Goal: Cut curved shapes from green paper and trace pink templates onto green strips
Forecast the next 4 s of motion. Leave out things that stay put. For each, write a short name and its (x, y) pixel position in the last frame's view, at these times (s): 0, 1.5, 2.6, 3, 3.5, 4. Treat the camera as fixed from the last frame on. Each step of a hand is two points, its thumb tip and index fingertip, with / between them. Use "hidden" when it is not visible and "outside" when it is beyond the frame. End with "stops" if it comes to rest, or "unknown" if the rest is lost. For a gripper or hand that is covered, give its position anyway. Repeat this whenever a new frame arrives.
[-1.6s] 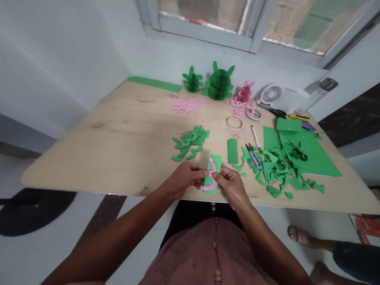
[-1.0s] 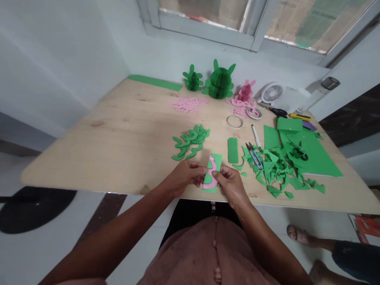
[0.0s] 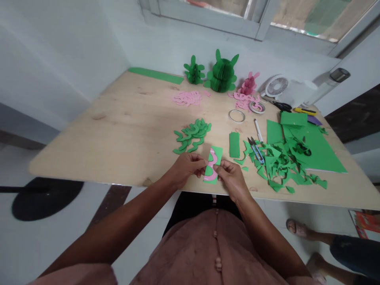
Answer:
left hand: (210, 163)/(206, 168) (200, 171)/(209, 170) (205, 173)/(210, 172) (209, 168)/(211, 169) stops
right hand: (213, 166)/(215, 172) (212, 166)/(215, 171) (212, 164)/(217, 172) (221, 169)/(217, 172) (216, 167)/(208, 160) (215, 168)/(209, 163)

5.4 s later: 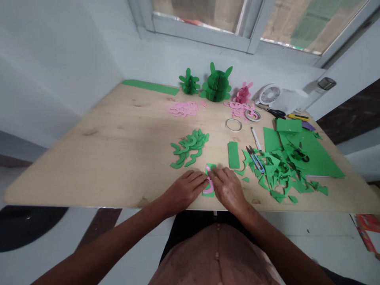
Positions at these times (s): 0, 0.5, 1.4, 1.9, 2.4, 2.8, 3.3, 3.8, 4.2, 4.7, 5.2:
left hand: (204, 190)/(210, 184) (204, 190)/(210, 184) (205, 190)/(210, 184) (205, 191)/(210, 185) (204, 189)/(209, 185) (196, 185)/(203, 186) (201, 190)/(204, 190) (200, 188)/(207, 188) stops
right hand: (214, 180)/(207, 173) (212, 180)/(207, 173) (213, 180)/(208, 173) (213, 180)/(207, 174) (212, 180)/(207, 173) (212, 180)/(207, 173) (212, 180)/(207, 174) (219, 180)/(212, 173) (267, 168)/(261, 161) (224, 197)/(216, 189) (216, 201)/(209, 191)

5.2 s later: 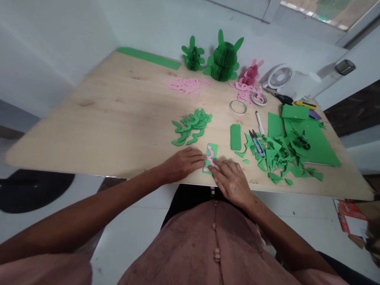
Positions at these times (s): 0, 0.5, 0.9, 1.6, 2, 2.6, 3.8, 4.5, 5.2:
white marker pen: (259, 123) (259, 123) (259, 123) (259, 123) (259, 123) (259, 123) (261, 122) (268, 113) (229, 159)
right hand: (216, 178)/(209, 169) (216, 180)/(208, 171) (216, 180)/(208, 171) (216, 180)/(208, 171) (231, 169)/(225, 159) (257, 146)/(258, 141) (263, 126)/(262, 125) (267, 116)/(268, 114) (225, 162)/(219, 157)

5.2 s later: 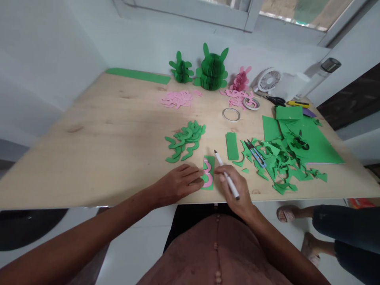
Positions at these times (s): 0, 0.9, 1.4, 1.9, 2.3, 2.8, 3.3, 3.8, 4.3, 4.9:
white marker pen: (226, 174) (212, 174) (212, 173) (212, 174) (216, 171) (215, 171) (202, 84) (222, 173) (218, 175) (216, 174)
left hand: (196, 187)/(204, 185) (198, 181)/(207, 179) (200, 176)/(209, 171) (202, 177)/(207, 172) (201, 177)/(207, 172) (203, 179)/(209, 172) (202, 179)/(210, 174) (202, 180)/(210, 173) (202, 179)/(212, 171) (200, 176)/(208, 170)
right hand: (223, 178)/(216, 173) (215, 180)/(201, 173) (214, 179)/(200, 171) (213, 181)/(202, 174) (215, 179)/(205, 170) (215, 178)/(205, 168) (193, 93)/(188, 95) (217, 176)/(210, 169) (214, 179)/(207, 172) (212, 180)/(205, 172)

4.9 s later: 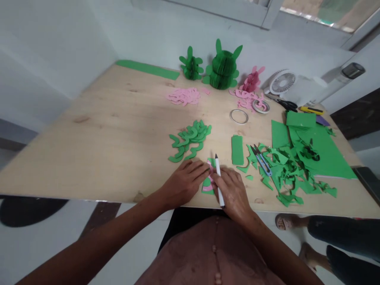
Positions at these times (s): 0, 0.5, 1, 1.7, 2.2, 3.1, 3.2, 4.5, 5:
left hand: (203, 180)/(212, 174) (201, 177)/(211, 173) (202, 179)/(211, 173) (203, 180)/(211, 173) (203, 180)/(211, 173) (202, 186)/(210, 179) (198, 186)/(207, 180) (196, 190)/(204, 187) (196, 189)/(204, 186)

